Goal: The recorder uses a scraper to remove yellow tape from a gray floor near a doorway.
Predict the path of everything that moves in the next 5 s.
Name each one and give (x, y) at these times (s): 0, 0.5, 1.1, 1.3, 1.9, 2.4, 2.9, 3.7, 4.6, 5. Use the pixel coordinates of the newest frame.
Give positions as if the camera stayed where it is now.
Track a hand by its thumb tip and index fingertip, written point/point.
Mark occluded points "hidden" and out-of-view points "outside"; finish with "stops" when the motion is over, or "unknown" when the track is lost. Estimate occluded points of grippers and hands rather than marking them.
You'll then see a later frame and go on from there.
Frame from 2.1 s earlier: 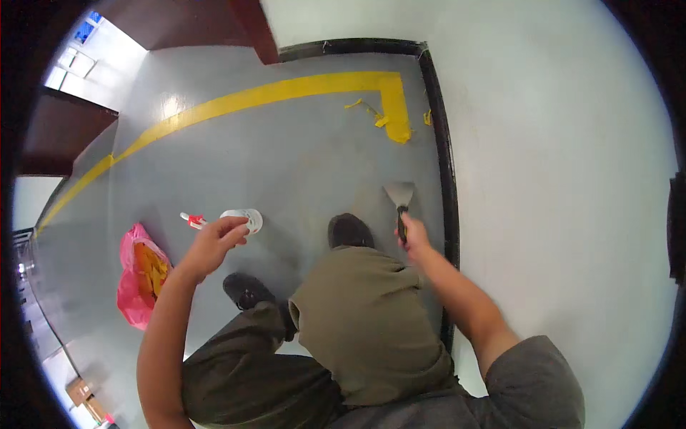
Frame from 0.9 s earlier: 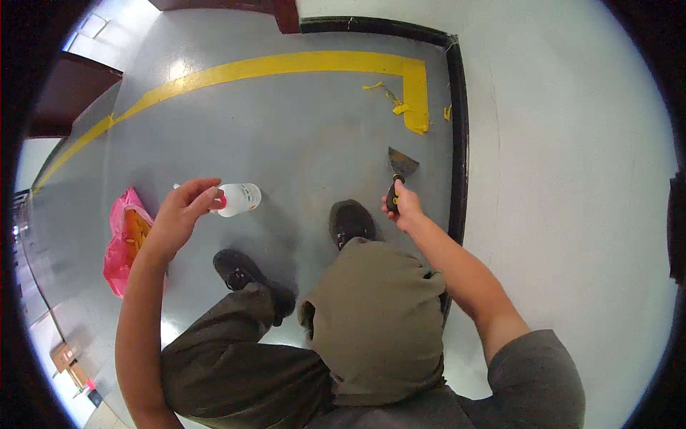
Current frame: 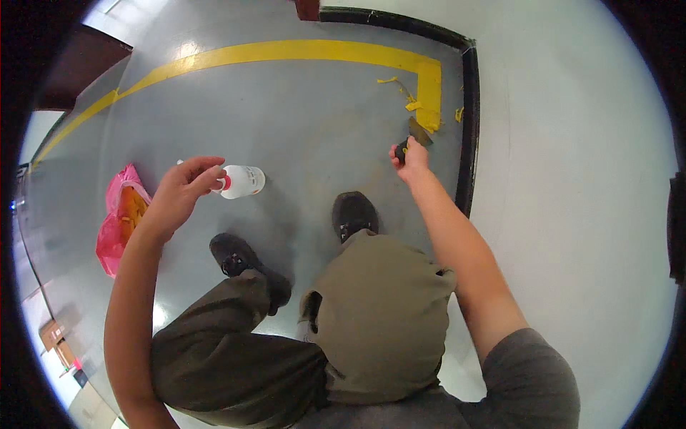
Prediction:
metal scraper with black and yellow handle: (413, 138) (394, 145) (396, 144) (413, 132) (429, 164) (429, 174) (447, 153) (413, 158) (432, 165) (412, 153)
left hand: (215, 166)/(222, 161) (204, 167)/(210, 164) (197, 169)/(204, 165) (199, 164)/(207, 159) (202, 162)/(211, 157) (195, 161)/(203, 157) (194, 166)/(202, 160) (195, 163)/(203, 160) (191, 153)/(199, 148) (191, 157)/(199, 153)
right hand: (412, 137)/(401, 144) (395, 139)/(382, 146) (400, 138)/(387, 145) (409, 130)/(397, 137) (432, 165)/(425, 175) (434, 169)/(428, 180) (448, 164)/(444, 175) (416, 160)/(411, 172) (435, 167)/(429, 180) (410, 150)/(402, 163)

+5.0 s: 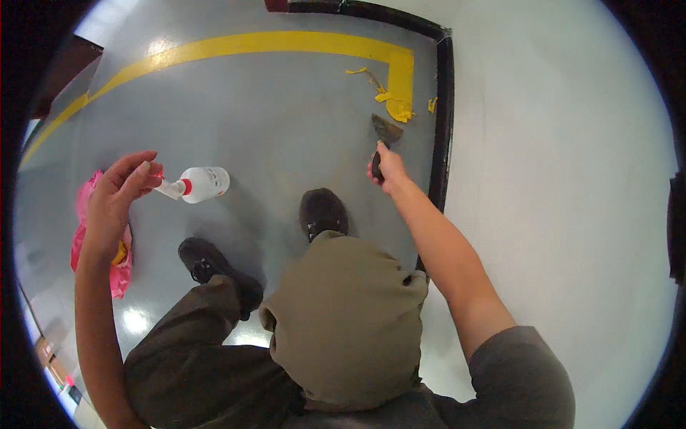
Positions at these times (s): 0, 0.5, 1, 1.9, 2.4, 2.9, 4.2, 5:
metal scraper with black and yellow handle: (384, 140) (388, 116) (361, 123) (384, 122) (391, 126) (416, 117) (413, 129) (402, 167)
left hand: (141, 161)/(152, 154) (137, 164)/(147, 156) (134, 168)/(144, 160) (126, 173)/(137, 165) (132, 169)/(141, 161) (136, 164)/(147, 156) (131, 155)/(145, 145) (168, 153)/(182, 141)
right hand: (382, 137)/(373, 152) (375, 116)/(366, 125) (370, 111)/(360, 119) (375, 118)/(370, 128) (392, 123)/(387, 136) (410, 127)/(407, 137) (408, 141)/(410, 146) (400, 176)/(412, 171)

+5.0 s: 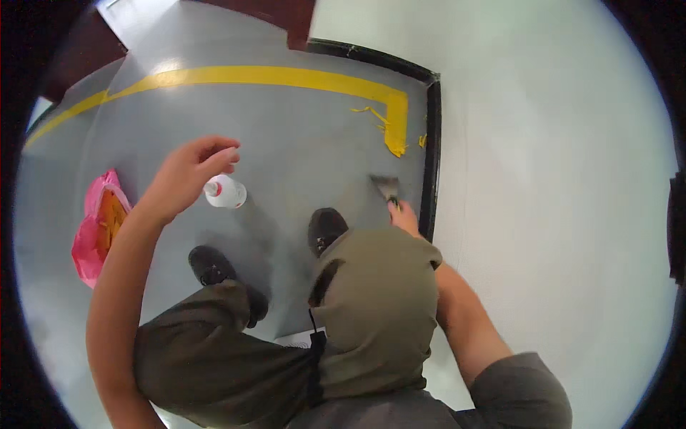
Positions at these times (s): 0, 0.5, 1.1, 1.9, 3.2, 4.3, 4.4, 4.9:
metal scraper with black and yellow handle: (390, 196) (391, 215) (392, 233) (374, 180) (348, 146) (396, 160) (396, 178) (408, 159)
left hand: (231, 149)/(234, 147) (226, 192)/(228, 182) (229, 169)/(231, 159) (211, 178)/(215, 173) (208, 180)/(210, 180) (223, 183)/(222, 181) stops
right hand: (389, 204)/(399, 200) (378, 243)/(386, 236) (377, 249)/(384, 240) (371, 191)/(379, 182) (343, 148)/(348, 144) (397, 166)/(399, 163) (397, 188)/(399, 185) (406, 167)/(412, 165)

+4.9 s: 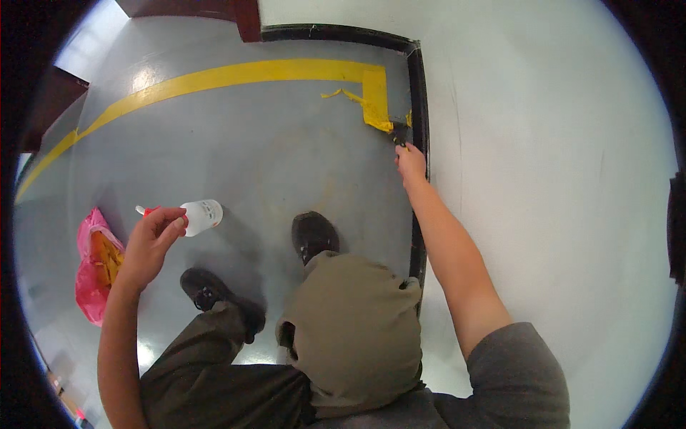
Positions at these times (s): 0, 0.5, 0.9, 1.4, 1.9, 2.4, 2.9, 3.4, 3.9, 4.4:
metal scraper with black and yellow handle: (399, 138) (411, 119) (404, 114) (395, 107) (387, 197) (393, 157) (392, 154) (387, 165) (380, 229) (384, 183)
small crumpled yellow tape scrap: (409, 119) (405, 119) (399, 117) (381, 117) hidden hidden hidden hidden hidden hidden
right hand: (397, 148)/(405, 143) (420, 116)/(423, 111) (403, 100)/(404, 94) (400, 105)/(403, 100) (386, 207)/(387, 205) (385, 168)/(386, 174) (391, 169)/(391, 166) (378, 181)/(380, 183) (380, 240)/(386, 234) (377, 198)/(384, 193)

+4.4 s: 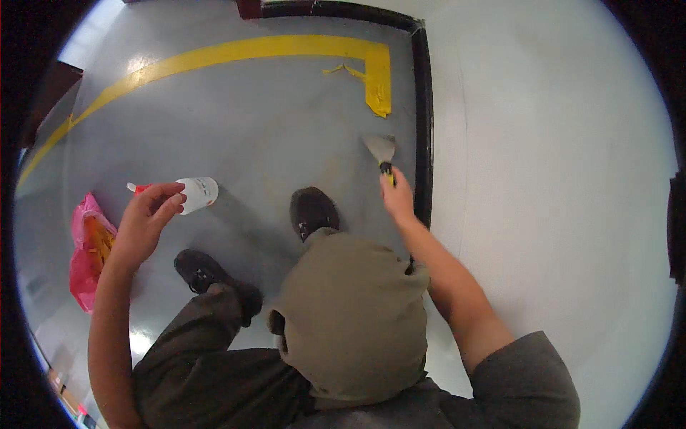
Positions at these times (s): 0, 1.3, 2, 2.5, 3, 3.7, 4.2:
metal scraper with black and yellow handle: (385, 162) (383, 149) (390, 135) (386, 189) hidden hidden (389, 184)
low white plastic stool: (283, 340) (283, 340) (283, 340) (283, 340) (283, 340) (309, 337) (288, 302)
left hand: (176, 202)/(180, 193) (168, 213)/(173, 204) (184, 212)/(187, 204) (168, 202)/(174, 197) (155, 345)/(162, 341) (191, 376)/(197, 373) (151, 346)/(156, 341)
right hand: (377, 177)/(385, 173) (379, 163)/(385, 157) (382, 149)/(390, 145) (386, 217)/(387, 224) (401, 221)/(401, 227) (392, 253)/(394, 262) (387, 227)/(395, 227)

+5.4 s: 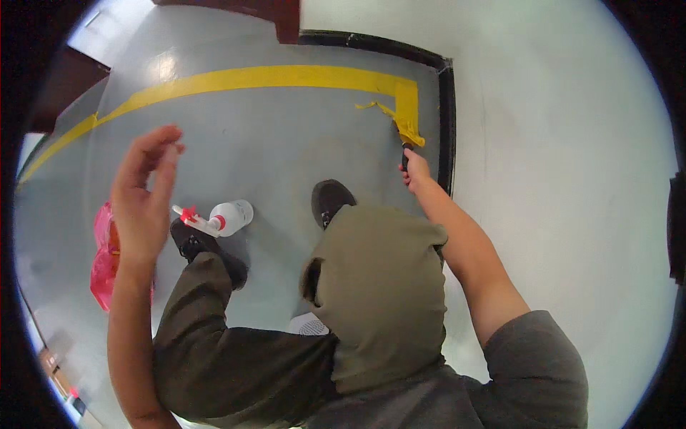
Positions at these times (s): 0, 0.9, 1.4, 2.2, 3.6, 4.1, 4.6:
metal scraper with black and yellow handle: (406, 144) (387, 130) (415, 164) (423, 163) (413, 155) (395, 128) (388, 131)
left hand: (167, 148)/(172, 128) (168, 170)/(171, 147) (161, 165)/(166, 146) (166, 173)/(171, 155) (169, 173)/(175, 157) (170, 183)/(175, 166) (171, 179)/(175, 163)
right hand: (406, 151)/(402, 162) (389, 137)/(386, 148) (418, 169)/(416, 178) (425, 173)/(422, 179) (413, 159)/(412, 167) (396, 127)/(390, 139) (383, 129)/(377, 140)

